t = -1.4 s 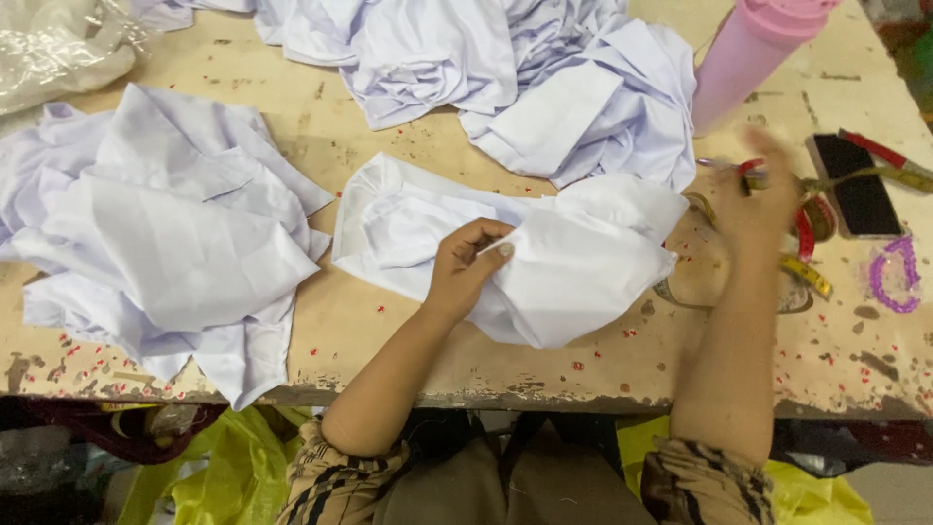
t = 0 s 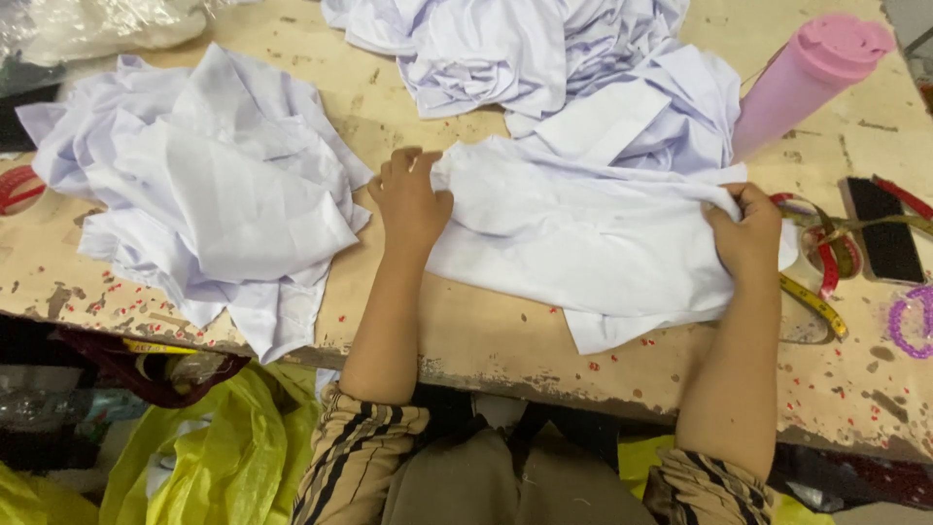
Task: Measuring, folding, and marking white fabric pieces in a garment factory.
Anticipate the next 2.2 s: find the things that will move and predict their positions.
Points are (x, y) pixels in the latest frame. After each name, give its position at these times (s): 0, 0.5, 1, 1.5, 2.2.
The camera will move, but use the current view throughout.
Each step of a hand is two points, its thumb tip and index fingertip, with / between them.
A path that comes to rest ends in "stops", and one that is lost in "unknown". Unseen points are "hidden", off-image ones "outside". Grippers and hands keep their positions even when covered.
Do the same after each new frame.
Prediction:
white fabric piece: (586, 245) (595, 244) (591, 244) (610, 247) (584, 256)
left hand: (435, 200)/(441, 163) (465, 218)/(461, 215) (458, 241)/(455, 213) (436, 210)/(426, 196) (514, 210)/(492, 236)
right hand: (710, 207)/(718, 199) (598, 180)/(588, 169) (590, 185)/(590, 167) (492, 160)/(494, 147) (592, 203)/(584, 167)

